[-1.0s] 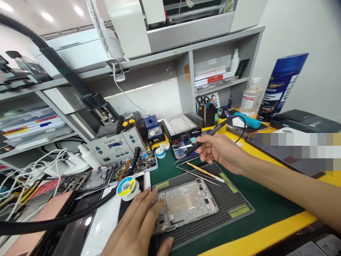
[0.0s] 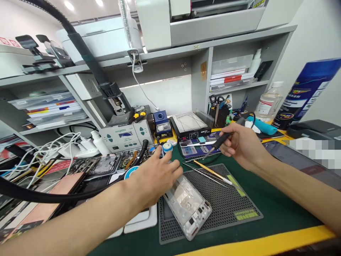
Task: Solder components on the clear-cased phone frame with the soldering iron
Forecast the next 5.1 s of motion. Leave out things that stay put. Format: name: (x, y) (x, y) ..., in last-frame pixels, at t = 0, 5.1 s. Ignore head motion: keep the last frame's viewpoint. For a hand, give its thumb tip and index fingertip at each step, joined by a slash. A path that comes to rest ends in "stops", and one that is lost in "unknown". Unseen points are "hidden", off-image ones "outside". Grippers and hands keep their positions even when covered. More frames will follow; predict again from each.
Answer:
clear-cased silver phone frame: (184, 199) (180, 194)

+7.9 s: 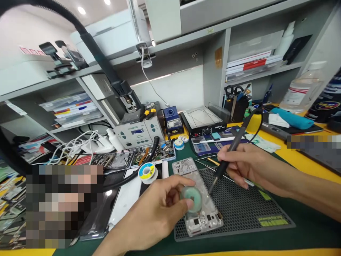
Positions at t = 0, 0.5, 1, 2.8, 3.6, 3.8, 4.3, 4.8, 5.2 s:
black soldering iron: (232, 149) (233, 165) (242, 174) (260, 190) (250, 181) (252, 183) (242, 170) stops
small green solder wire spool: (191, 200) (194, 206) (190, 211) (192, 216) stops
left hand: (196, 201)/(197, 189) (196, 210)/(199, 200) (194, 215)/(196, 208) (194, 220)/(196, 203) (190, 224)/(197, 212) (190, 223)/(196, 210) (192, 221)/(197, 208) stops
right hand: (214, 158)/(229, 164) (215, 185)/(225, 187) (218, 202)/(229, 196) (229, 209)/(231, 205) (218, 199)/(230, 202) (223, 209)/(230, 204) (216, 192)/(224, 193) (213, 192)/(225, 194) (217, 207)/(225, 195)

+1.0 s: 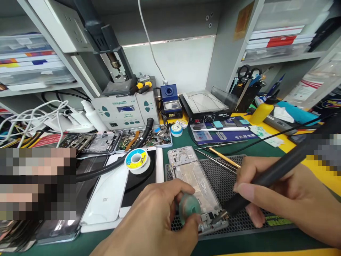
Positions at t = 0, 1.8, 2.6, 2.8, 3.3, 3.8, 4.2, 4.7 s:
black soldering iron: (272, 174) (279, 190) (269, 179) (270, 181) (265, 168) (264, 169) stops
left hand: (195, 215)/(196, 205) (193, 219)/(194, 197) (188, 222)/(195, 208) (188, 222)/(194, 205) (192, 221)/(196, 203) stops
right hand: (233, 206)/(247, 198) (235, 208)/(239, 205) (225, 197)/(237, 201) (229, 207)/(238, 202) (228, 191)/(235, 191) (225, 192)/(235, 192) (228, 208)/(236, 194) (226, 204)/(236, 194)

